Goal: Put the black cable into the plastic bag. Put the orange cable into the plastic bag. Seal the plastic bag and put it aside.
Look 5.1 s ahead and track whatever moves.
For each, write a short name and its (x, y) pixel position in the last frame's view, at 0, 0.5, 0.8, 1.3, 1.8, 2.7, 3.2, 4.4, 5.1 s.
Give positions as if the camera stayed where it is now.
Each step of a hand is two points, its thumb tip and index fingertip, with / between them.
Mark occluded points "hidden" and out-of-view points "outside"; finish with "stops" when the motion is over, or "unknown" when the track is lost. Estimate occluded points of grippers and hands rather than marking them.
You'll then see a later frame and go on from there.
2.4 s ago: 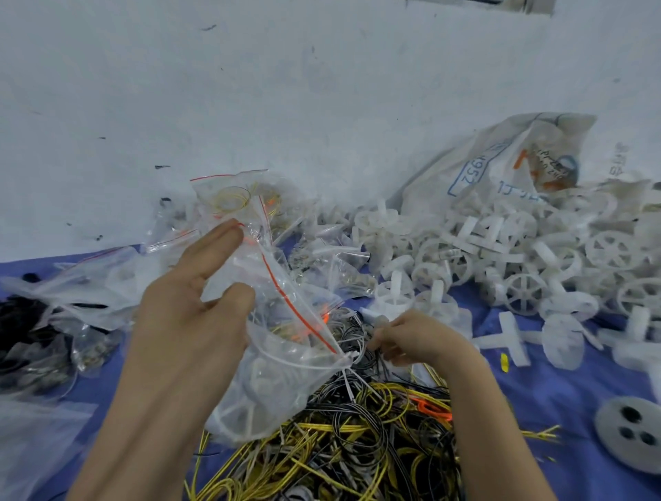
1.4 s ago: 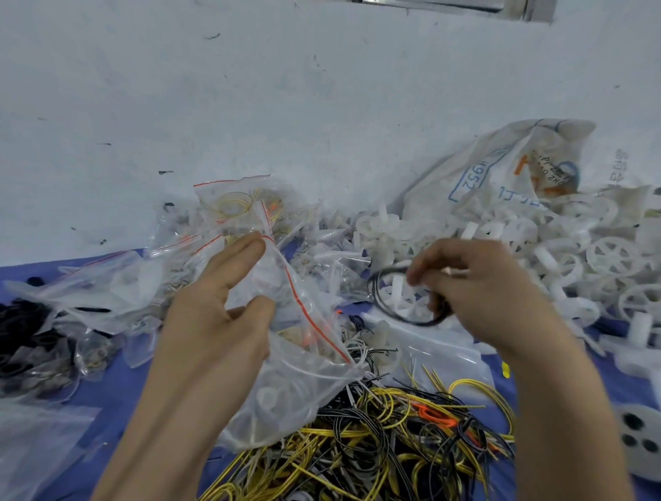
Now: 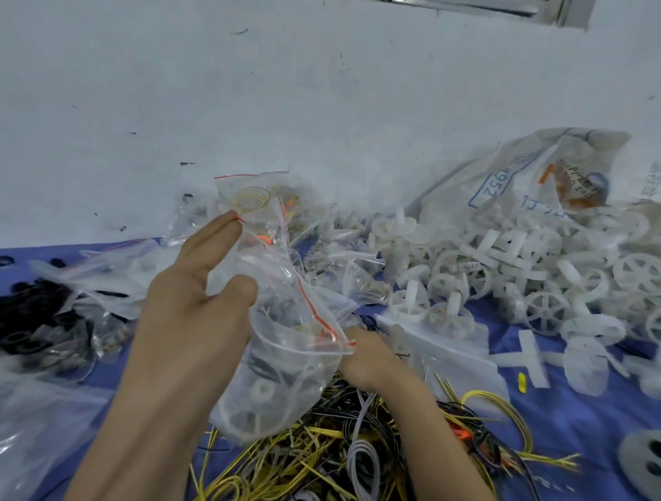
clear zip bag with red seal: (277, 341) (282, 341) (273, 348) (272, 341) (267, 338) (363, 357) (390, 371) (402, 387) (400, 395)
coiled black cable: hidden hidden hidden (284, 376) (273, 353) (389, 345) (409, 362) (423, 389) (422, 391)
coiled orange cable: hidden (377, 247) (286, 314) (291, 370) (294, 339) (389, 343) (405, 356) (433, 373) (431, 372)
left hand: (242, 283)/(260, 220) (249, 287)/(249, 211) (256, 297)/(262, 217) (211, 276)/(249, 233) (211, 255)/(222, 260) (266, 267)/(260, 213) (334, 278)/(341, 189) (386, 289)/(373, 303) (383, 294)/(380, 311)
right hand: (329, 346)/(338, 364) (390, 253)/(381, 248) (306, 321)/(282, 323) (330, 322)/(314, 343) (363, 273)/(361, 285) (444, 231)/(451, 197) (368, 266)/(366, 237) (387, 282)/(382, 292) (388, 290)/(380, 262)

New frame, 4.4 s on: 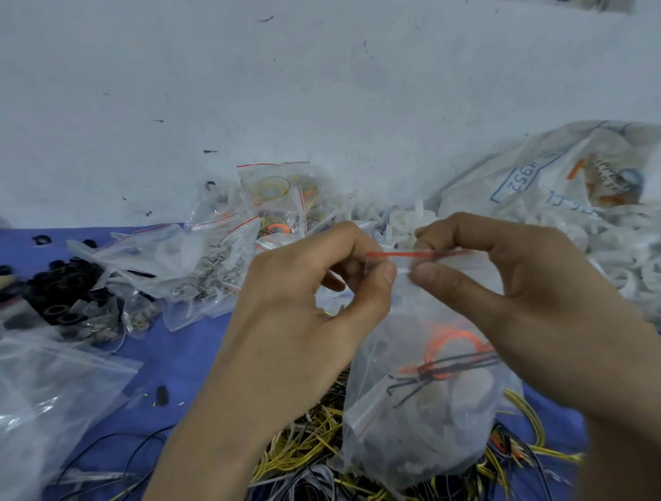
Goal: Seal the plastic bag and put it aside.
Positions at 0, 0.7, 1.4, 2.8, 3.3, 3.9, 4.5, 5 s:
clear zip bag with red seal: (421, 367) (419, 375) (414, 384) (399, 390) (389, 386) (388, 391) (390, 391) (391, 380)
coiled black cable: (442, 370) (440, 372) (438, 382) (415, 402) (413, 401) (416, 409) (408, 419) (413, 404)
coiled orange cable: (452, 353) (450, 354) (441, 363) (412, 379) (404, 381) (407, 388) (401, 396) (402, 385)
left hand: (408, 274)/(395, 287) (405, 279)/(401, 295) (402, 300)/(395, 317) (377, 313)/(363, 344) (372, 304)/(366, 328) (362, 309)/(358, 327) (392, 310)/(388, 314) (377, 307)/(351, 326)
right hand: (410, 268)/(405, 277) (410, 276)/(404, 248) (395, 296)/(394, 288) (366, 321)/(382, 308) (402, 295)/(416, 288) (407, 294)/(422, 293) (382, 299)/(381, 294) (426, 274)/(432, 281)

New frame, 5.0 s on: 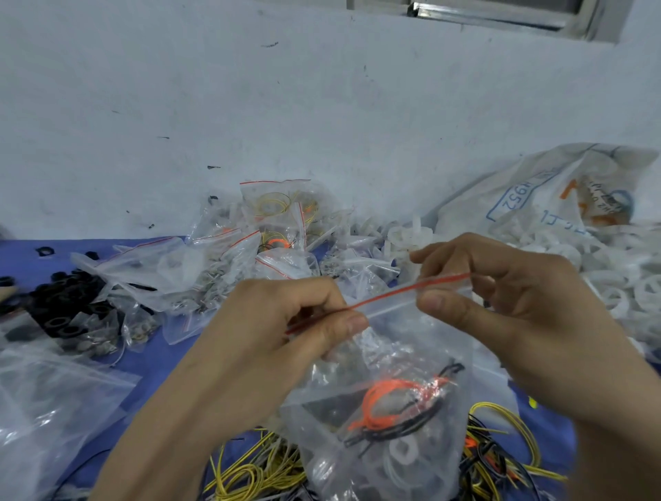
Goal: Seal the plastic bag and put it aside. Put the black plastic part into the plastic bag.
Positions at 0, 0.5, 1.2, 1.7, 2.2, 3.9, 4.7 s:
clear zip bag with red seal: (384, 398) (395, 373) (406, 309) (331, 340) (285, 367) hidden hidden
coiled black cable: (405, 421) (416, 394) (391, 294) (326, 301) hidden hidden hidden
coiled orange cable: (395, 403) (409, 380) (403, 287) (331, 308) (298, 307) hidden hidden
left hand: (372, 328)/(347, 345) (337, 306)/(260, 324) (378, 364)/(393, 341) (282, 373)/(316, 326) (164, 248)/(212, 276) unknown
right hand: (418, 297)/(423, 303) (477, 273)/(469, 277) (436, 279)/(416, 292) (357, 369)/(326, 331) (313, 259)/(297, 266) unknown

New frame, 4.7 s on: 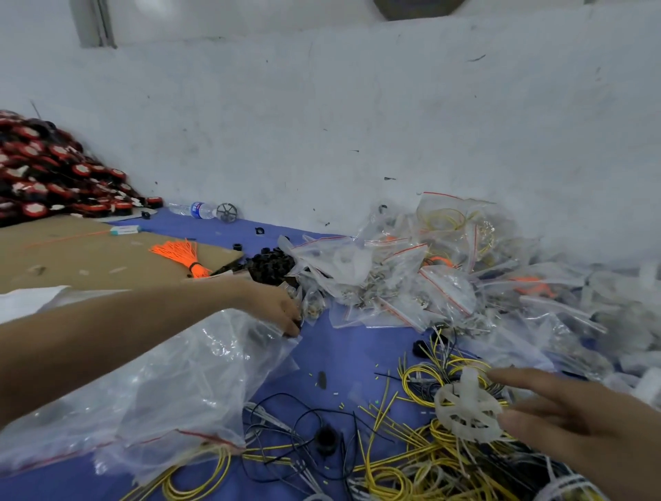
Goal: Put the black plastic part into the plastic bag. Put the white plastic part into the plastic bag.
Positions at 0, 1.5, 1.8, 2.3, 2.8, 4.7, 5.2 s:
small black plastic part: hidden (488, 319) (478, 354) (447, 358) hidden hidden hidden
plain clear plastic bag: hidden (467, 286) (509, 394) (524, 342) (367, 275) (655, 414) (637, 426)

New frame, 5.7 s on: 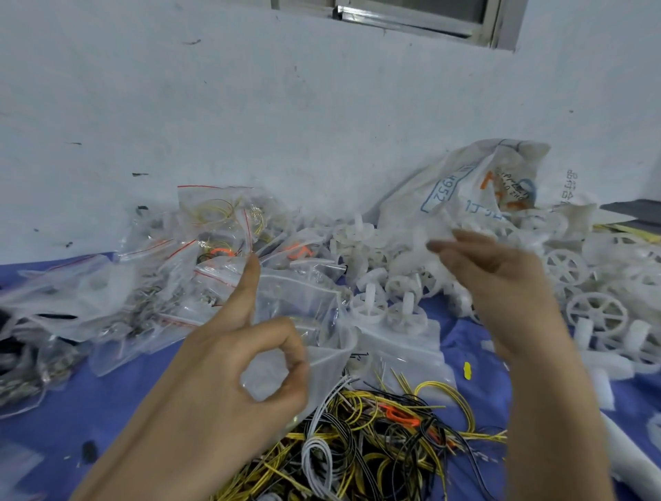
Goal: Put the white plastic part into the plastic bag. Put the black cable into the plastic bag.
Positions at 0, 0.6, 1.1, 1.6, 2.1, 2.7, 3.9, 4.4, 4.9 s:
plain clear plastic bag: (294, 346) (286, 363) (289, 366) (277, 368) (254, 367) (227, 366) (266, 358) (252, 366) (248, 367)
white plastic wheel with shaft: (426, 253) (361, 323) (266, 427) (264, 431) (241, 432) (212, 433) hidden hidden hidden
white plastic wheel with shaft: hidden hidden (490, 334) (292, 380) (274, 382) (249, 384) hidden hidden hidden
coiled grey cable: (326, 365) (326, 365) (326, 365) (326, 365) (326, 365) (361, 331) (283, 287) hidden hidden
left hand: (319, 392)/(313, 367) (286, 385)/(294, 359) (295, 396)/(303, 366) (285, 381)/(296, 357) unknown
right hand: (438, 247)/(423, 238) (425, 246)/(417, 250) (473, 317)/(466, 325) (307, 310)/(274, 293) (340, 283)/(320, 288) (348, 315)/(353, 311) (314, 266)/(289, 245) (341, 362)/(325, 359) (328, 360)/(306, 357)

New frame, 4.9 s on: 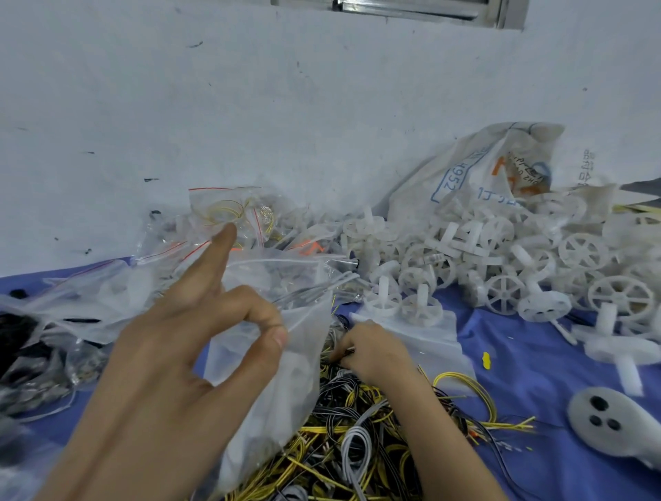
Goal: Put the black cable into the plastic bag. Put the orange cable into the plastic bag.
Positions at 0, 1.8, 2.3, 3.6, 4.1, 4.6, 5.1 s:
plain clear plastic bag: (271, 362) (295, 363) (263, 390) (243, 410) (239, 411) stops
coiled black cable: (336, 362) (319, 328) (284, 374) hidden hidden hidden hidden
coiled orange cable: (428, 407) (428, 407) (422, 405) (428, 373) (465, 335) (471, 160) (292, 256)
left hand: (285, 340)/(290, 326) (333, 402)/(342, 377) (255, 325)/(262, 337) (258, 342)/(278, 341) (272, 356)/(292, 331) (275, 358)/(288, 338) (271, 371)/(288, 341)
right hand: (345, 354)/(324, 352) (340, 308)/(289, 280) (430, 383)/(422, 391) (415, 341)/(403, 387) (473, 321)/(443, 312) (469, 149)/(440, 152) (288, 276)/(283, 264)

